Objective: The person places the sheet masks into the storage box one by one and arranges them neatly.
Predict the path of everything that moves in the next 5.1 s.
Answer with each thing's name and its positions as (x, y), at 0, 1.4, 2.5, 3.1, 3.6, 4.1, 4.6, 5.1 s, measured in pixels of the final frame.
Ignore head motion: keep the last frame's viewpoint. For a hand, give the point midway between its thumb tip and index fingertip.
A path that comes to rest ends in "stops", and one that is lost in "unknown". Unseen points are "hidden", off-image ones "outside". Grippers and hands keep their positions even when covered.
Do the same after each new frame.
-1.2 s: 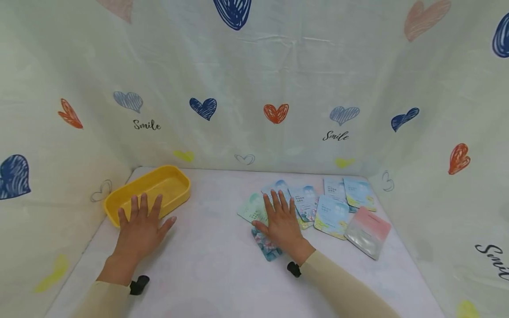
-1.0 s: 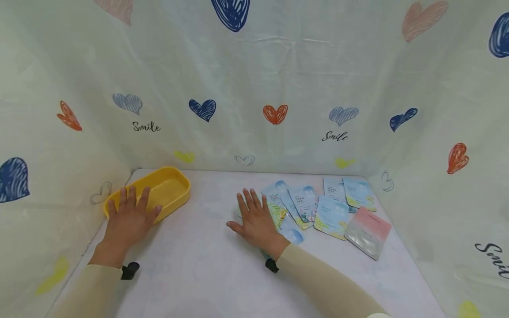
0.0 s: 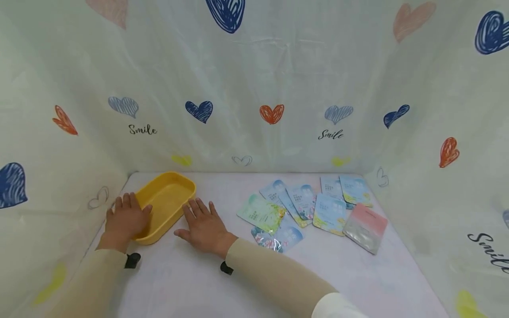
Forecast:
yellow plastic storage box: (161, 207) (220, 231) (228, 228) stops
green sheet mask packet: (262, 213) (262, 213) (264, 211) (277, 216) (290, 224) (292, 227) stops
left hand: (133, 202) (191, 238) stops
right hand: (175, 220) (236, 219) (255, 213) (278, 227) (287, 238) (287, 216) stops

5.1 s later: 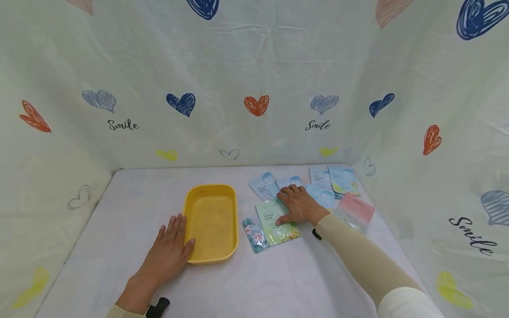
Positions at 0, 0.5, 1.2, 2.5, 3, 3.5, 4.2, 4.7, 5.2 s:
green sheet mask packet: (278, 222) (277, 222) (276, 211) (277, 196) (276, 197) (273, 197) (255, 196) (222, 207) (211, 212)
right hand: (274, 211) (273, 214) (274, 201) (284, 186) (284, 187) (282, 186) (263, 184) (229, 192) (216, 197)

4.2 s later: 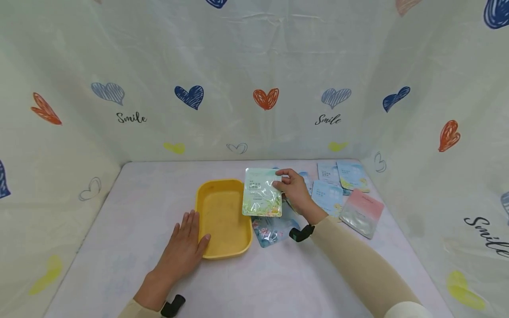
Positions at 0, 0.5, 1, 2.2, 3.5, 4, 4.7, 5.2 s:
green sheet mask packet: (262, 192) (229, 202) (218, 207) (219, 215) (223, 217) stops
right hand: (271, 179) (236, 187) (224, 192) (221, 201) (239, 195) (262, 191) (261, 227) (272, 242)

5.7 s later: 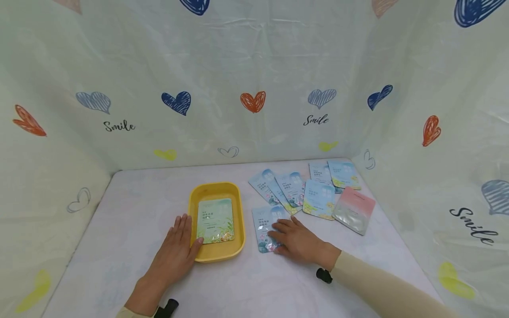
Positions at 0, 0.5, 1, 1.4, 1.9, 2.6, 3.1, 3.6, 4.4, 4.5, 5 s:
blue floral sheet mask packet: (272, 229) (272, 229) (272, 228) (271, 228) (273, 217) (270, 216) (271, 211) (272, 197) (231, 200) (226, 202) (213, 210)
right hand: (269, 243) (270, 218) (271, 220) (270, 218) (272, 201) (275, 202) (278, 197) (280, 183) (238, 185) (233, 187) (218, 194)

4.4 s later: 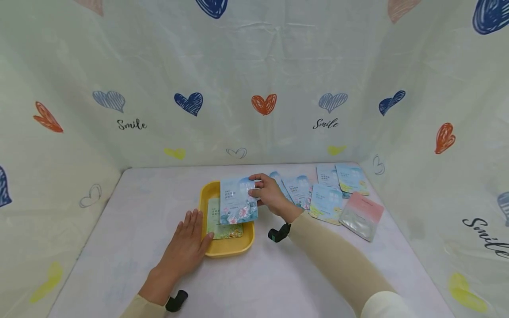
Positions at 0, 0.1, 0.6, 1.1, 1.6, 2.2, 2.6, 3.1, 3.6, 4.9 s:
blue floral sheet mask packet: (239, 201) (234, 203) (221, 210) (220, 212) (220, 213) (224, 216) stops
pink and silver sheet mask packet: (361, 216) (361, 216) (361, 216) (361, 216) (361, 216) (361, 216) (361, 216) (361, 216) (363, 215) (321, 221)
right hand: (246, 186) (241, 188) (226, 195) (222, 198) (228, 197) (235, 195) (245, 190) (294, 191) (343, 206) (299, 226)

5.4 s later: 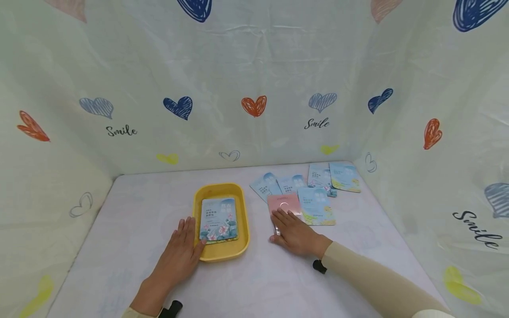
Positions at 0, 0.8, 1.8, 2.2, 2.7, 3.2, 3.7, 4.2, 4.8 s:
pink and silver sheet mask packet: (286, 216) (283, 213) (283, 211) (284, 209) (283, 207) (278, 214) (275, 218) (274, 209) (266, 193)
right hand: (268, 229) (282, 200) (283, 203) (282, 196) (284, 189) (281, 194) (280, 205) (281, 198) (276, 181)

